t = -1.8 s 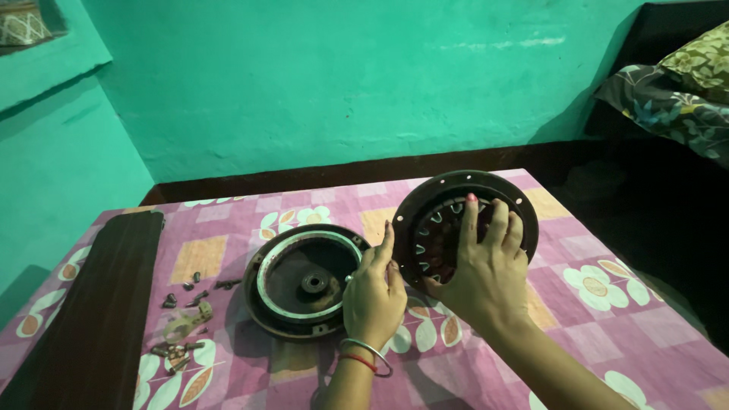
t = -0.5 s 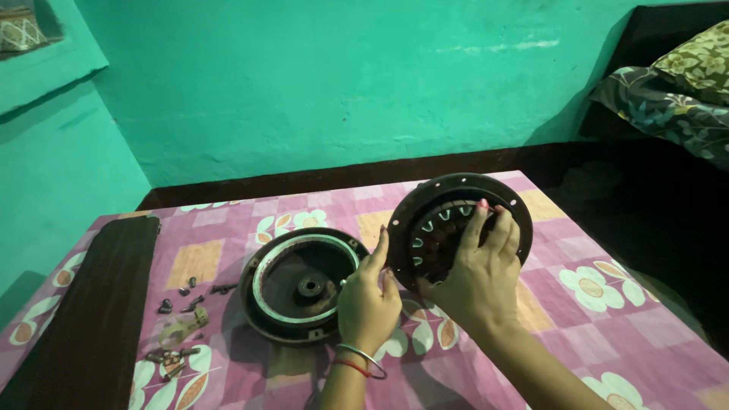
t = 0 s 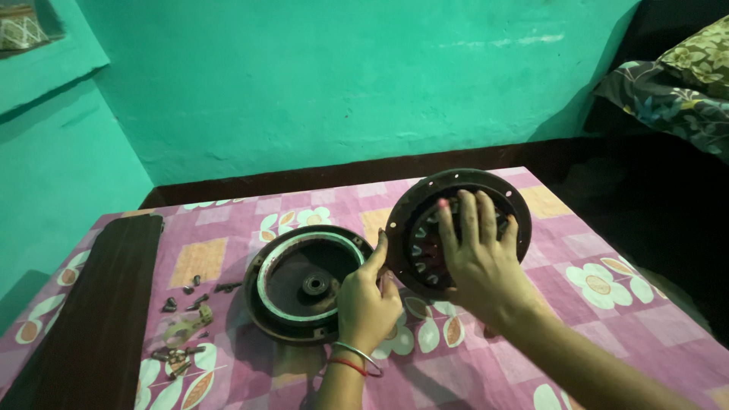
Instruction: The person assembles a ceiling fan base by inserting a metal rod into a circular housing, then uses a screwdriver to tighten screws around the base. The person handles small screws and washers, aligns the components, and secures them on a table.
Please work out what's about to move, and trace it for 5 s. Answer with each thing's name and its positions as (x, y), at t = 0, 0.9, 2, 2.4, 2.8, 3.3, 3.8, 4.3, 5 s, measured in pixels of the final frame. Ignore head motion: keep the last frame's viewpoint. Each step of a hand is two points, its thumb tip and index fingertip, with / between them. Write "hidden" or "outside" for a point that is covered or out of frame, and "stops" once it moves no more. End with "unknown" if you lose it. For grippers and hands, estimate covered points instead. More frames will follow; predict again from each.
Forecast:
fan motor cover with stator and metal rod: (458, 232) (464, 234) (467, 234) (466, 234) (451, 237) (454, 246) (451, 261) (449, 283) (433, 313)
left hand: (386, 278)/(383, 230) (398, 276)/(394, 232) (400, 272)/(385, 234) (407, 267)/(383, 233) (405, 259)/(372, 222) (381, 241)/(384, 221) (376, 245)/(391, 247) (359, 253)/(379, 250) (347, 248)/(362, 263)
right hand: (445, 291)/(442, 199) (425, 279)/(507, 204) (547, 227)/(543, 207) (563, 227)/(509, 222) (536, 226)/(497, 211) (541, 217)/(502, 215) (523, 247)/(487, 243) (473, 258)/(455, 256) (459, 240)/(465, 273)

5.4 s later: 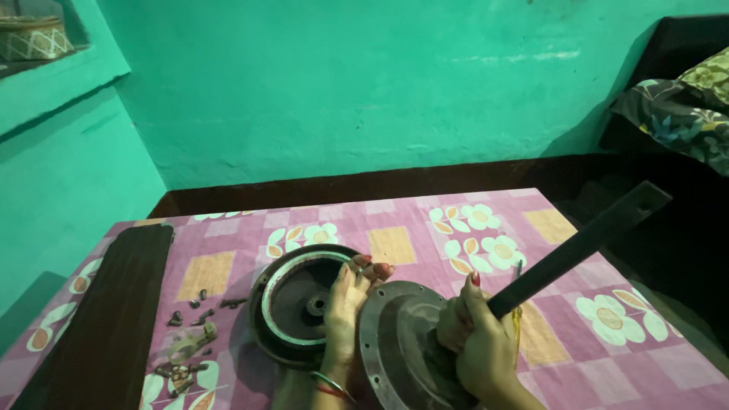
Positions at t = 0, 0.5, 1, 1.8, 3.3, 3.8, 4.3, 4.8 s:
fan motor cover with stator and metal rod: (444, 347) (438, 348) (430, 346) (313, 275) (300, 288) (292, 286) (300, 295) (300, 293)
left hand: (344, 272)/(368, 265) (286, 307)/(256, 288) (264, 310)/(256, 298) (228, 295)/(240, 280) (235, 304)/(252, 283) (233, 306)/(251, 283) (235, 308)/(254, 284) (248, 306)/(254, 286)
right hand: (477, 279)/(474, 322) (465, 288)/(466, 330) (462, 279)/(463, 314) (322, 221)/(331, 239) (296, 242)/(294, 257) (289, 233)/(300, 265) (292, 241)/(296, 260) (291, 250)/(292, 256)

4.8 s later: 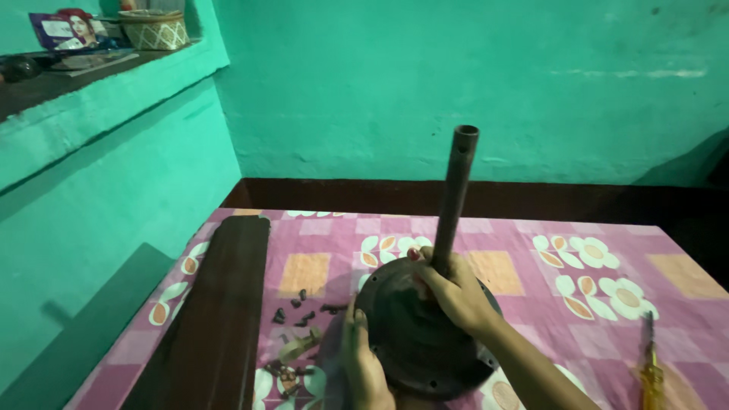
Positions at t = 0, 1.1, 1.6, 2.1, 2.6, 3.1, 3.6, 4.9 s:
fan motor cover with stator and metal rod: (428, 317) (451, 330) stops
yellow-handled screwdriver: (650, 374) (650, 374) (650, 374) (650, 374) (650, 374) (594, 370) (540, 366) (387, 372)
left hand: (358, 317)/(360, 296) (381, 330)/(366, 300) (440, 407)/(368, 312) (446, 408)/(366, 314) (446, 407)/(368, 313) (431, 373)/(367, 312) (438, 377)/(430, 350) (392, 375)/(376, 347)
right hand: (416, 267)/(416, 273) outside/(517, 291) outside/(514, 292) outside/(510, 295) outside/(509, 301) (593, 321)/(605, 305) (585, 344)/(568, 328) (431, 409)/(458, 333)

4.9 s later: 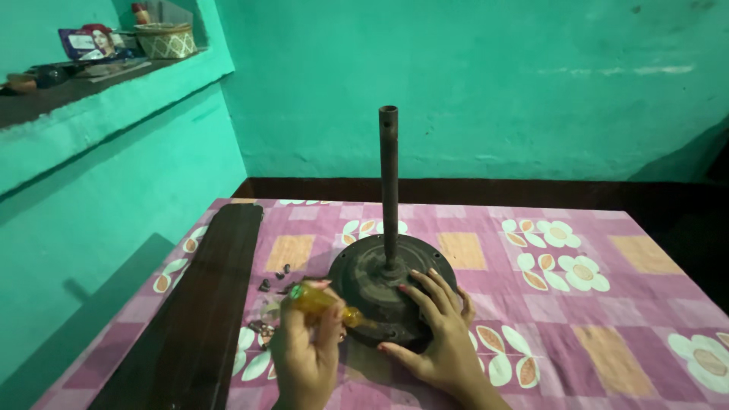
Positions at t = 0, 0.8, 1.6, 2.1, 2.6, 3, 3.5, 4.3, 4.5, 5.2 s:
yellow-handled screwdriver: (333, 309) (396, 259) (378, 262) (406, 259) (414, 237) (416, 250) (375, 265) (417, 240) (410, 244) (422, 251)
left hand: (334, 309)/(323, 289) (421, 255)/(398, 220) (395, 247)/(390, 228) (430, 235)/(422, 271) (437, 218)/(427, 253) (439, 234)/(429, 260) (407, 239)/(390, 262) (445, 229)/(430, 260) (435, 230)/(418, 260) (452, 238)/(435, 271)
right hand: (381, 350)/(405, 285) (384, 351)/(406, 285) (388, 352)/(430, 269) (392, 354)/(464, 265) (395, 355)/(454, 269) (392, 355)/(452, 271) (386, 354)/(455, 270) (392, 354)/(452, 271) stops

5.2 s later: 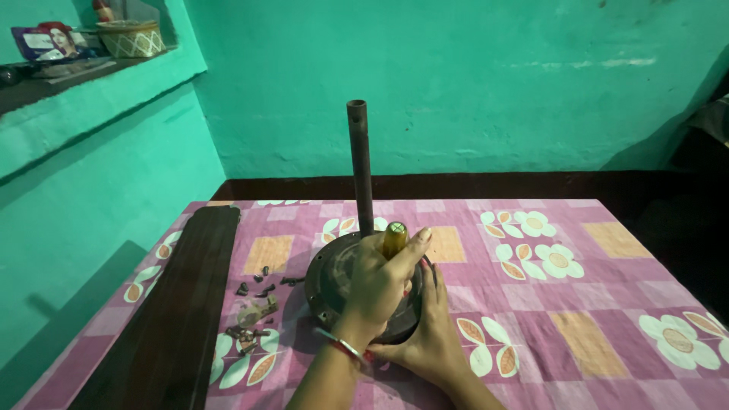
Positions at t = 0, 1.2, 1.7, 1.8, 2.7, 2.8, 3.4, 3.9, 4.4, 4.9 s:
yellow-handled screwdriver: (394, 246) hidden hidden hidden (475, 328) stops
pale metal ring clamp: (256, 311) (256, 311) (256, 311) (256, 311) (256, 311) (256, 311) (256, 311) (252, 308) (217, 297) (215, 296)
left hand: (423, 232)/(408, 266) (474, 320)/(472, 302) (476, 338)/(465, 305) (451, 315)/(452, 300) (207, 295)/(197, 293) (204, 296)/(198, 292) (212, 313)/(213, 290) (230, 313)/(233, 302) (195, 301)/(197, 292) (192, 300)/(196, 287)
right hand: (370, 350)/(427, 264) (504, 277)/(472, 258) (473, 275)/(478, 273) (461, 276)/(466, 258) (281, 311)/(279, 293) (280, 305)/(274, 291) (266, 279)/(264, 278) (258, 282)/(250, 277) (250, 309)/(247, 302) (264, 312)/(250, 313)

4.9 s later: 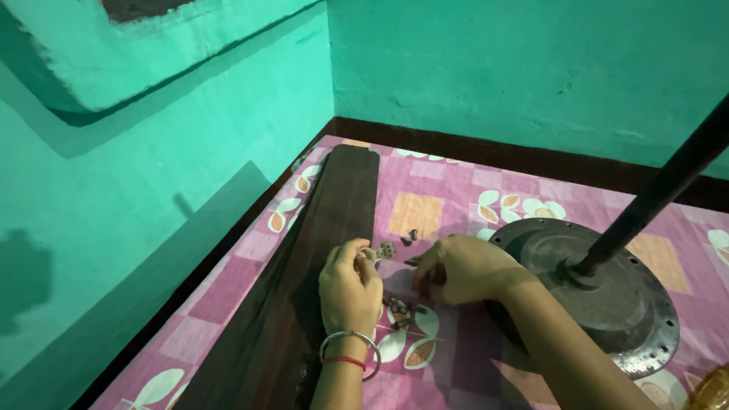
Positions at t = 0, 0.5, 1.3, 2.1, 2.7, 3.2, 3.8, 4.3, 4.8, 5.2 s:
yellow-handled screwdriver: (710, 391) (710, 391) (710, 391) (710, 391) (710, 391) outside (658, 338) outside outside outside
pale metal ring clamp: (376, 253) (385, 263) hidden (394, 278) stops
small dark screw: hidden hidden hidden (586, 329) (589, 336) outside outside stops
left hand: (363, 255)/(367, 242) (376, 258)/(383, 250) (423, 314)/(424, 302) (578, 336)/(574, 321) (583, 342)/(581, 328) outside (667, 363)/(641, 335) (715, 322)/(713, 231) outside outside
right hand: (438, 291)/(418, 286) (437, 302)/(417, 292) (433, 263)/(423, 253) (609, 392)/(679, 287) (609, 391)/(660, 297) (710, 365)/(726, 364) (689, 360)/(723, 305) (611, 387)/(662, 309) stops

